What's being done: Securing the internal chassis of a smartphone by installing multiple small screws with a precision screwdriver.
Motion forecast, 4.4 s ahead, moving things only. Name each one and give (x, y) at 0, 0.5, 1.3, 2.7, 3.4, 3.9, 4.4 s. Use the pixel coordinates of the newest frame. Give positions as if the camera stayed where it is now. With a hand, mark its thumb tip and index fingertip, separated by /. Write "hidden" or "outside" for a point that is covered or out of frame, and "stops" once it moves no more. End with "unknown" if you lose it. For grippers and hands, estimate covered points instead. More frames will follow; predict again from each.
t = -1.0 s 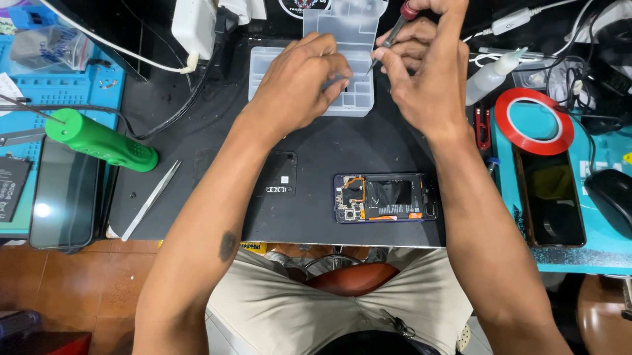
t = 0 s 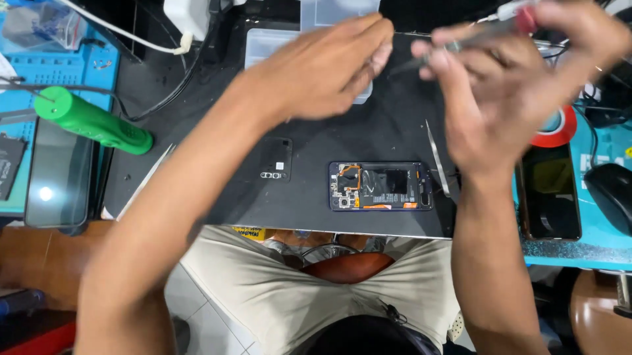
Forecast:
red-capped precision screwdriver: (464, 43) (436, 317) (431, 310) (389, 149) (381, 170) (368, 178) (347, 171)
left hand: (377, 64)/(369, 62) (363, 285)/(362, 286) (367, 283)/(364, 284) (329, 166)/(351, 156) (339, 212)/(333, 163) (339, 213)/(331, 172) (338, 216)/(326, 168)
right hand: (448, 32)/(530, 23) (410, 312)/(402, 295) (424, 317)/(405, 287) (378, 152)/(436, 132) (372, 174)/(407, 149) (355, 184)/(394, 172) (327, 192)/(354, 173)

